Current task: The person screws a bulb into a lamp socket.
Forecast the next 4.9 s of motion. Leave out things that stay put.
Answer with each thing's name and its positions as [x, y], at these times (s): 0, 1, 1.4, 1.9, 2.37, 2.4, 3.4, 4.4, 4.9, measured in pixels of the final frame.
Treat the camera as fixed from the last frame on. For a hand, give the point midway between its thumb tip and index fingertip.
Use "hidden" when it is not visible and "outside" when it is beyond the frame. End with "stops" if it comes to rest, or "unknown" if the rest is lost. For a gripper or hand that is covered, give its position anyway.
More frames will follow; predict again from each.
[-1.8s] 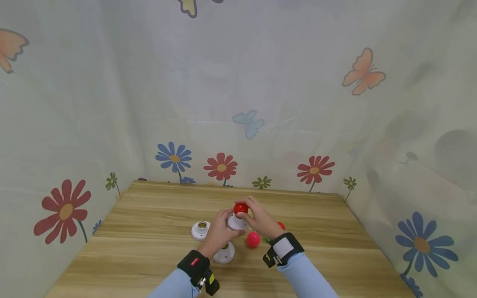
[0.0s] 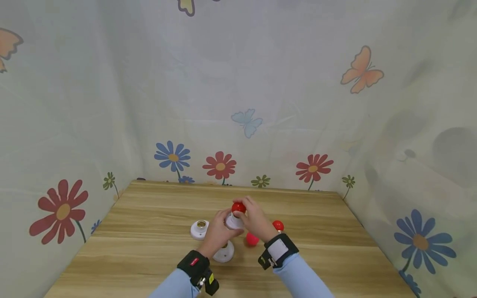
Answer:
red light bulb: [238, 209] [234, 207] [206, 189] [164, 202] [159, 212] stops
white lamp socket: [235, 221] [233, 219] [207, 200] [163, 212] [162, 221] stops
white lamp socket: [200, 228] [200, 228] [200, 228] [200, 228] [200, 228] [200, 228] [200, 228] [202, 225] [221, 202]
left hand: [242, 216] [238, 215] [213, 198] [170, 209] [169, 220] [169, 220] [198, 241] [210, 227] [228, 202]
right hand: [237, 205] [296, 234] [292, 232] [288, 233] [285, 235] [285, 235] [283, 237] [285, 238] [287, 237]

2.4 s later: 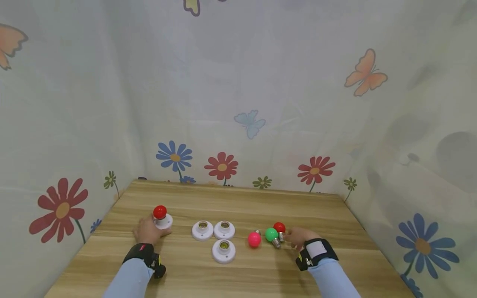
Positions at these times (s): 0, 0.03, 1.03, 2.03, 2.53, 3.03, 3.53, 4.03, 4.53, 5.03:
white lamp socket: [202, 229] [202, 229] [202, 229] [204, 226] [224, 203] [232, 199] [239, 210] [240, 210] [237, 212] [238, 214]
pink light bulb: [254, 239] [254, 239] [254, 239] [254, 239] [254, 239] [254, 239] [254, 239] [254, 239] [255, 240] [267, 197]
left hand: [170, 221] [170, 220] [199, 242] [212, 228] [230, 203] [239, 196] [246, 207] [246, 207] stops
right hand: [287, 237] [287, 237] [286, 239] [288, 240] [290, 239] [289, 240] [287, 241] [258, 228] [257, 237] [265, 194]

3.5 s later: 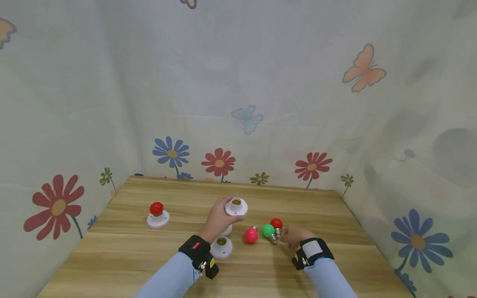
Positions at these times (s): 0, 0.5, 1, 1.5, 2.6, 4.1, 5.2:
pink light bulb: [251, 235] [251, 235] [252, 237] [264, 194] [236, 201] stops
right hand: [284, 237] [255, 224] [254, 233] [262, 191] [239, 198] stops

